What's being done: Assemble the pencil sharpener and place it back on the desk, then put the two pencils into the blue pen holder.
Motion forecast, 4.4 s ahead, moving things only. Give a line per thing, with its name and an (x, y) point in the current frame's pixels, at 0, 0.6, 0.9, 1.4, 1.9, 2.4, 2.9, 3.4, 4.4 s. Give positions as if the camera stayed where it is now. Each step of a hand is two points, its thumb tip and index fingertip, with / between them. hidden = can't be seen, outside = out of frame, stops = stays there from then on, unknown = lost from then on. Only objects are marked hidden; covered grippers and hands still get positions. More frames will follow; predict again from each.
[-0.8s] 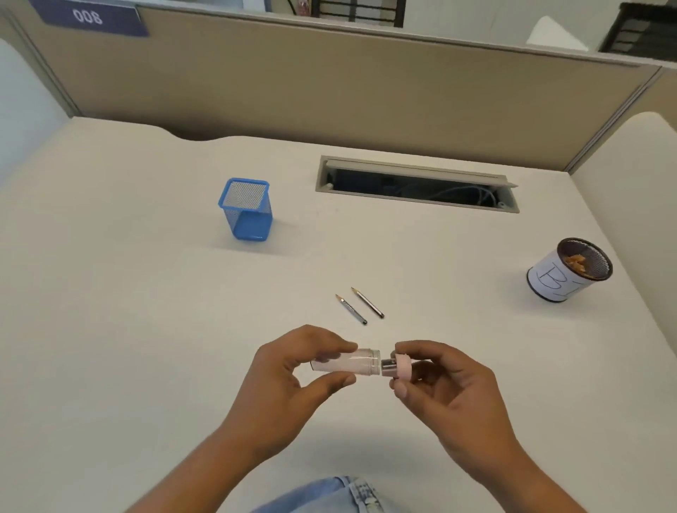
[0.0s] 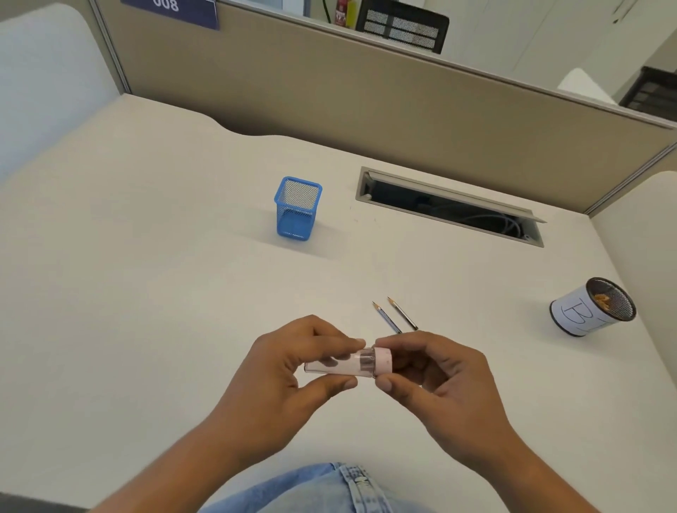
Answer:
clear shavings container: (341, 364) (357, 362) (362, 363) (367, 358) (364, 347) stops
pink sharpener cap: (382, 361) (399, 360) (405, 361) (404, 354) (386, 350) stops
short blue-grey pencil: (386, 317) (386, 317) (386, 317) (386, 317) (386, 317) (386, 317) (386, 317) (389, 319) (333, 236)
short dark striped pencil: (402, 313) (402, 313) (402, 313) (402, 313) (402, 313) (402, 313) (402, 313) (401, 309) (363, 251)
left hand: (353, 376)/(365, 345) (371, 375)/(383, 343) (380, 377)/(391, 344) (383, 367)/(391, 341) (361, 347)/(369, 332) (360, 348)/(364, 327) (366, 334)/(362, 313) (386, 304)/(391, 293) (329, 232)/(335, 229)
right hand: (374, 379)/(377, 347) (401, 379)/(391, 347) (406, 383)/(399, 353) (394, 369)/(399, 348) (381, 355)/(382, 343) (382, 353)/(383, 340) (405, 325)/(408, 321) (415, 309)/(409, 304) (365, 267)/(362, 254)

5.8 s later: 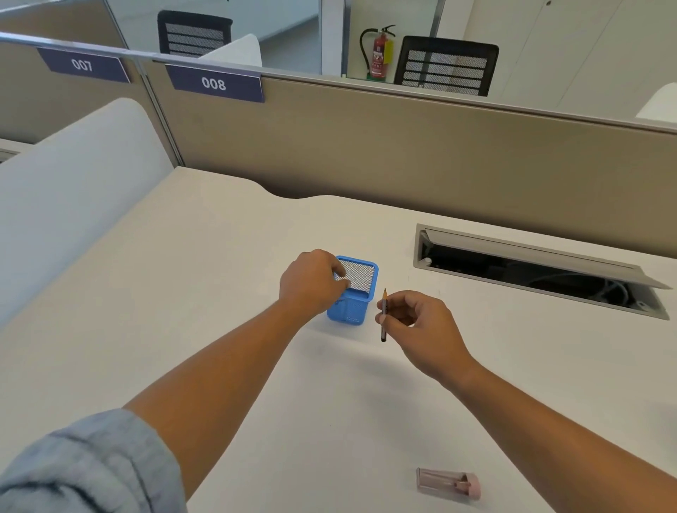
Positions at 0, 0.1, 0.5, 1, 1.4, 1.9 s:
short dark striped pencil: (384, 315) (384, 315) (378, 295) (353, 280) (349, 291) (343, 307)
left hand: (346, 277)/(340, 267) (344, 270)/(340, 261) (299, 293)/(304, 282) (327, 343)/(314, 322) (327, 342)/(314, 319) (328, 340)/(315, 316)
right hand: (383, 316)/(379, 308) (384, 312)/(379, 307) (384, 293)/(385, 286) (367, 274)/(362, 275) (358, 282)/(355, 285) (355, 284)/(353, 284)

